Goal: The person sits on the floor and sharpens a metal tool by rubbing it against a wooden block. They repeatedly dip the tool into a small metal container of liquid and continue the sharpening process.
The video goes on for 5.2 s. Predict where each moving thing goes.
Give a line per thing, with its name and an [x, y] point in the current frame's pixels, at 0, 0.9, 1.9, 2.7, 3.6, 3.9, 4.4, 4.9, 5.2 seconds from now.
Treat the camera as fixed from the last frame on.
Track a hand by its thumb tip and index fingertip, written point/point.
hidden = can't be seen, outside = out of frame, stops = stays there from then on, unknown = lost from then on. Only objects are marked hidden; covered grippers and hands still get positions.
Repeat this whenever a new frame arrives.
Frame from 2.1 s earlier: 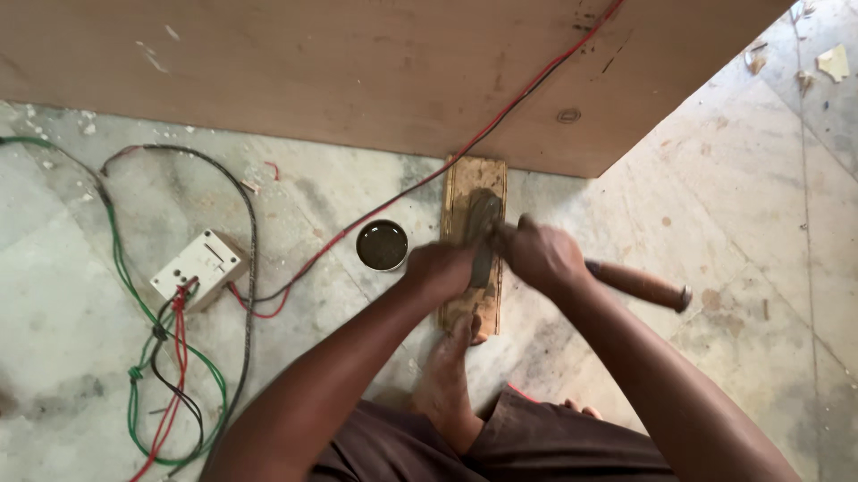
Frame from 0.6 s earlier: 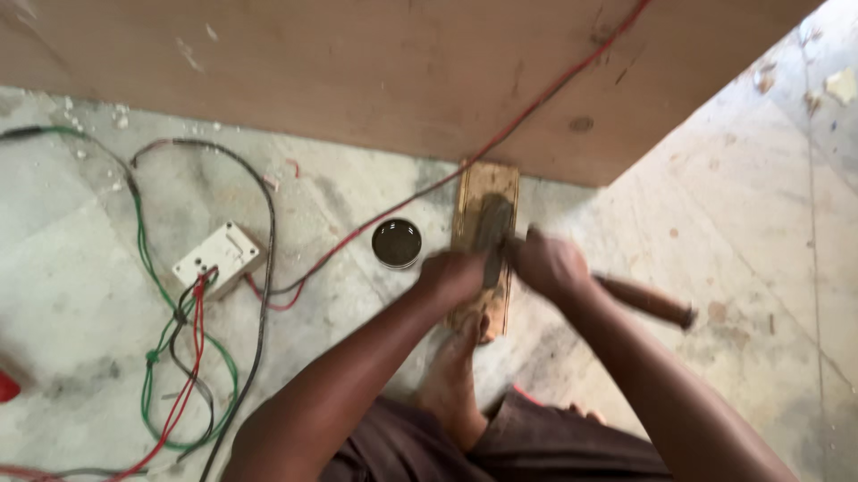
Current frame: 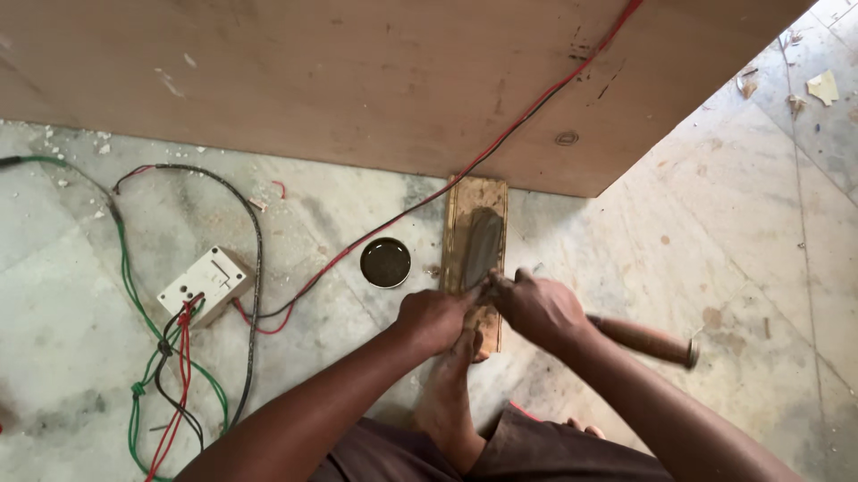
wooden-handled metal chisel: [586, 321] [586, 317] [580, 267] [576, 283] [578, 260] [579, 312] [574, 300] [578, 269] [578, 317]
left hand: [458, 315]/[479, 287] [459, 322]/[474, 284] [462, 282]/[457, 277] [458, 288]/[452, 291] [458, 288]/[452, 284] [462, 334]/[461, 295] [458, 304]/[459, 289] [458, 273]/[452, 269] [455, 305]/[471, 281]
right hand: [499, 297]/[492, 278] [496, 285]/[493, 271] [494, 256]/[497, 250] [492, 266]/[493, 260] [488, 258]/[495, 250] [487, 292]/[489, 276] [485, 286]/[482, 266] [493, 256]/[493, 241] [488, 297]/[485, 274]

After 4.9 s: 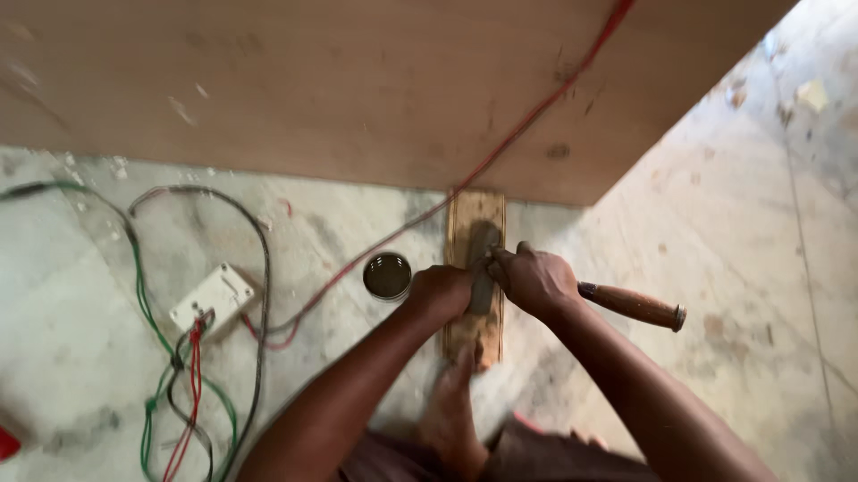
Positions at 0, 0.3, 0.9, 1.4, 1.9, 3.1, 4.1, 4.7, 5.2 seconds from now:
wooden-handled metal chisel: [579, 288] [581, 334] [581, 288] [583, 292] [576, 302] [576, 306] [590, 269] [615, 369] [646, 386]
left hand: [464, 297]/[459, 293] [462, 327]/[477, 303] [468, 293]/[465, 290] [472, 287]/[470, 290] [465, 311]/[467, 305] [473, 301]/[468, 296] [495, 262]/[492, 258] [553, 364]/[545, 326] [489, 327]/[448, 298]
right hand: [496, 278]/[495, 264] [492, 318]/[489, 295] [498, 263]/[502, 252] [502, 272]/[503, 261] [492, 285]/[497, 278] [493, 284]/[497, 269] [510, 254]/[514, 243] [629, 291]/[588, 307] [670, 306]/[627, 316]

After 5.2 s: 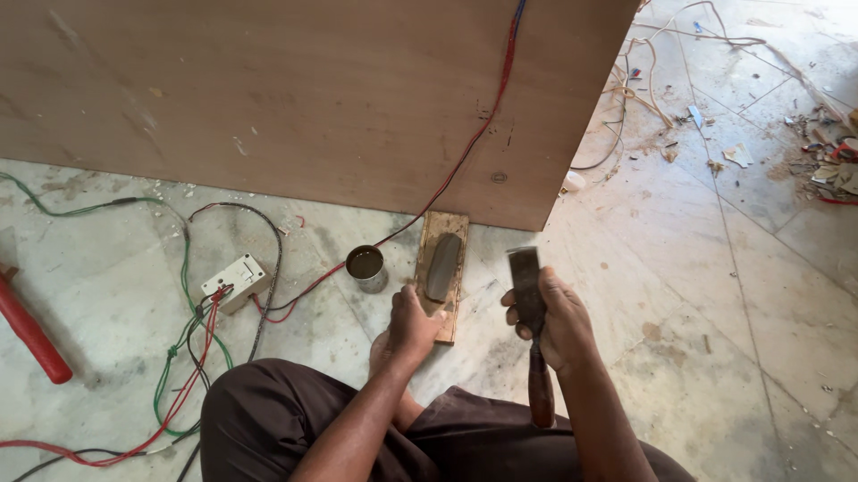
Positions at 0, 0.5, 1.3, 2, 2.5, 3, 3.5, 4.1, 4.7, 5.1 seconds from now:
wooden-handled metal chisel: [535, 337] [517, 330] [438, 256] [433, 270] [498, 296] [505, 306] [507, 310] [511, 292] [516, 286] [515, 279]
left hand: [443, 312]/[411, 285] [439, 303]/[414, 276] [331, 212]/[327, 206] [337, 211]/[332, 206] [386, 244]/[379, 234] [412, 287]/[408, 286] [428, 305]/[431, 286] [444, 316]/[446, 282] [448, 324]/[451, 279] [447, 298]/[451, 252]
right hand: [550, 271]/[523, 281] [512, 283]/[499, 281] [396, 260]/[390, 254] [403, 274]/[397, 256] [464, 295]/[471, 264] [474, 300]/[472, 277] [466, 297]/[473, 272] [447, 280]/[449, 267] [452, 275]/[452, 267] [460, 276]/[457, 267]

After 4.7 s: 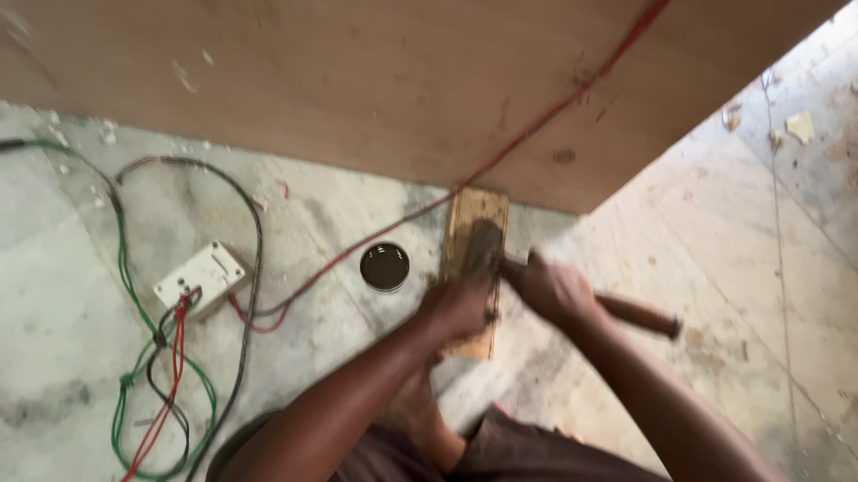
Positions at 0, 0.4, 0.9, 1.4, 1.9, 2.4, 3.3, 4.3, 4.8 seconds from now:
wooden-handled metal chisel: [582, 297] [582, 289] [582, 345] [584, 344] [584, 331] [585, 299] [583, 307] [583, 299] [581, 340]
left hand: [489, 332]/[489, 275] [495, 308]/[496, 246] [482, 370]/[483, 305] [473, 367]/[476, 310] [491, 343]/[486, 292] [497, 329]/[495, 266] [496, 331]/[498, 262] [501, 334]/[496, 272] [484, 361]/[487, 293]
right hand: [503, 280]/[496, 264] [507, 277]/[499, 261] [503, 295]/[501, 286] [508, 318]/[496, 298] [511, 303]/[501, 285] [517, 287]/[512, 276] [512, 283]/[511, 266] [514, 285]/[503, 268] [508, 305]/[501, 292]

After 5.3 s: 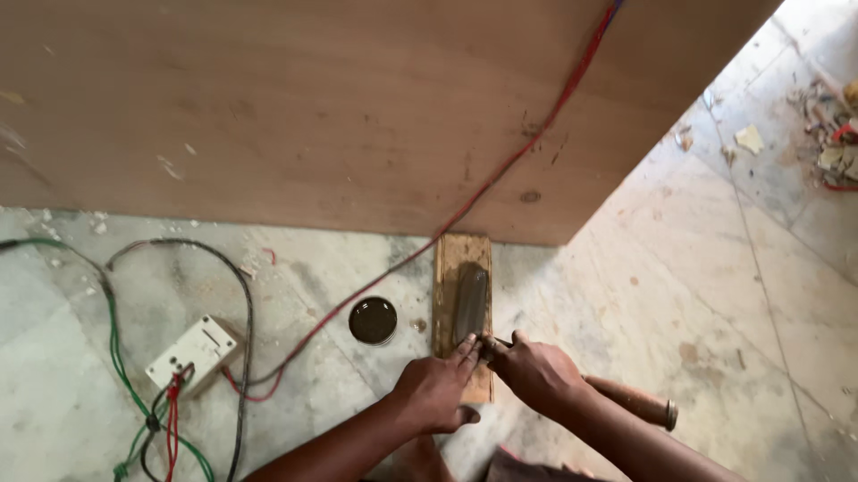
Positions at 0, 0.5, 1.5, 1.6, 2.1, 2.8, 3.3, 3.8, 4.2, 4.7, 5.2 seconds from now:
wooden-handled metal chisel: [574, 379] [574, 360] [567, 320] [570, 320] [569, 335] [570, 335] [605, 355] [608, 391] [592, 361] [571, 356] [596, 357]
left hand: [471, 423]/[470, 345] [465, 396]/[468, 325] [483, 352]/[482, 284] [485, 352]/[482, 286] [479, 365]/[478, 298] [501, 374]/[472, 300] [472, 335]/[440, 299] [457, 339]/[431, 315] [446, 328]/[428, 310] stops
right hand: [498, 365]/[485, 337] [496, 343]/[491, 326] [496, 305]/[495, 291] [495, 297]/[496, 284] [491, 312]/[493, 302] [493, 317]/[494, 307] [599, 285]/[571, 301] [617, 324]/[582, 343] [536, 340]/[530, 321] [508, 364]/[511, 343] [525, 366]/[529, 348]

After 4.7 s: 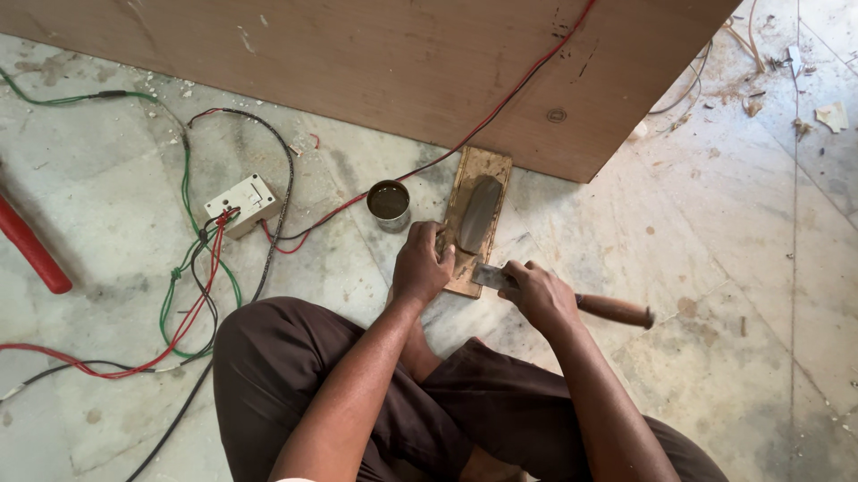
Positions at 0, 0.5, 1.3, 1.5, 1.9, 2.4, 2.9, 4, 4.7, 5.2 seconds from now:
wooden-handled metal chisel: [562, 297] [587, 305] [561, 302] [558, 293] [517, 244] [477, 205] [549, 251] [567, 286] [577, 262] [578, 253]
left hand: [452, 248]/[441, 229] [450, 247]/[441, 230] [458, 255]/[443, 235] [464, 273]/[459, 254] [497, 277]/[495, 264] [526, 288]/[522, 279] [488, 270]/[482, 263] [491, 278]/[482, 271] [503, 293]/[499, 244] [501, 272]/[505, 225]
right hand: [500, 292]/[508, 277] [516, 299]/[525, 287] [553, 249]/[540, 270] [548, 251]/[531, 256] [467, 237]/[462, 214] [427, 227]/[425, 217] [500, 241]/[511, 214] [521, 263]/[526, 242] [500, 247]/[503, 234] [502, 230]/[506, 224]

